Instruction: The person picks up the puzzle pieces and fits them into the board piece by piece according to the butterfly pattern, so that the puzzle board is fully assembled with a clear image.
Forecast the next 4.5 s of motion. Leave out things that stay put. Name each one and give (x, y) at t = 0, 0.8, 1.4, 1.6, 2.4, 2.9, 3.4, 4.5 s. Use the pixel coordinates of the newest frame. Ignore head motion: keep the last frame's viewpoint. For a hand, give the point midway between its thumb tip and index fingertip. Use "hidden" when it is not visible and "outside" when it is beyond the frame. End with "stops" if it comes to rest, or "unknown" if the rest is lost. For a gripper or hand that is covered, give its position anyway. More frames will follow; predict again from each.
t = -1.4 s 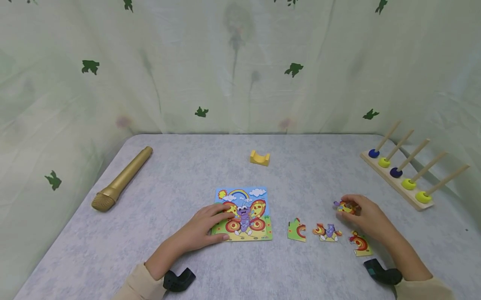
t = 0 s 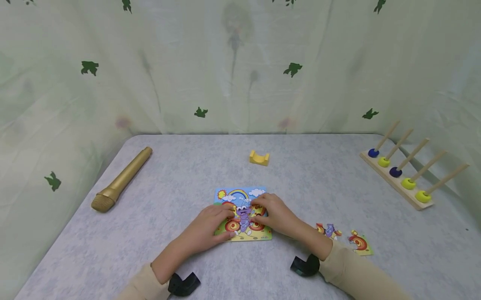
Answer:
left hand: (229, 225) (237, 222) (220, 222) (212, 223) unknown
right hand: (244, 212) (247, 211) (247, 211) (247, 211) (274, 203) (288, 218) (288, 226) (286, 228)

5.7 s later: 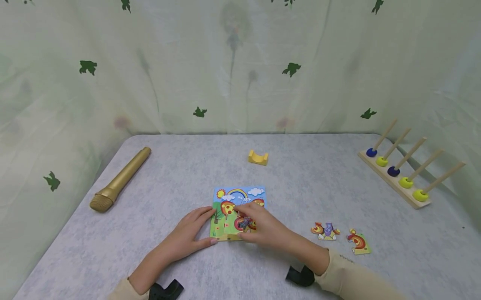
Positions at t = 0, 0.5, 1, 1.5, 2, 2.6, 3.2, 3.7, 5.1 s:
green puzzle piece with red arc: (234, 225) (225, 226) stops
right hand: (229, 221) (217, 224) (216, 224) (217, 224) (217, 223) (261, 210) (309, 218) (313, 225) (307, 224)

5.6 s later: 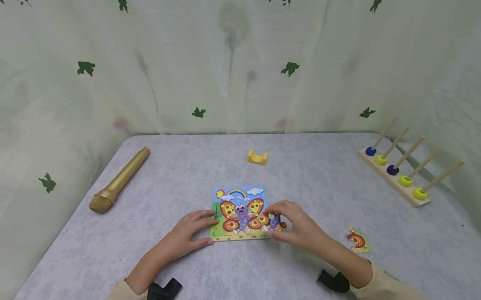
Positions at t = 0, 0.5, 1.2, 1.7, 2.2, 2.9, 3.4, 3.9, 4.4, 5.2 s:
puzzle piece with purple butterfly body: (272, 222) (244, 224) stops
right hand: (258, 223) (233, 226) (227, 227) (229, 226) (247, 223) (334, 218) (347, 228) (347, 236) (342, 239) (336, 236)

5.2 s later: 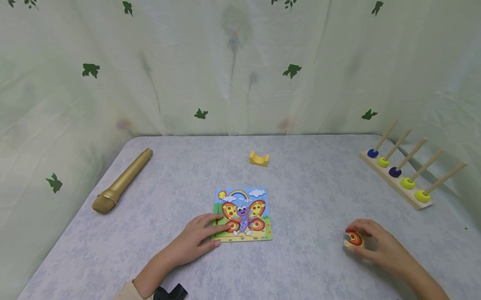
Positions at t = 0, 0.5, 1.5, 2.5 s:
puzzle piece with red-orange wing: (355, 240) (300, 226) (258, 226) (259, 226)
right hand: (338, 238) (286, 228) (245, 228) (250, 220)

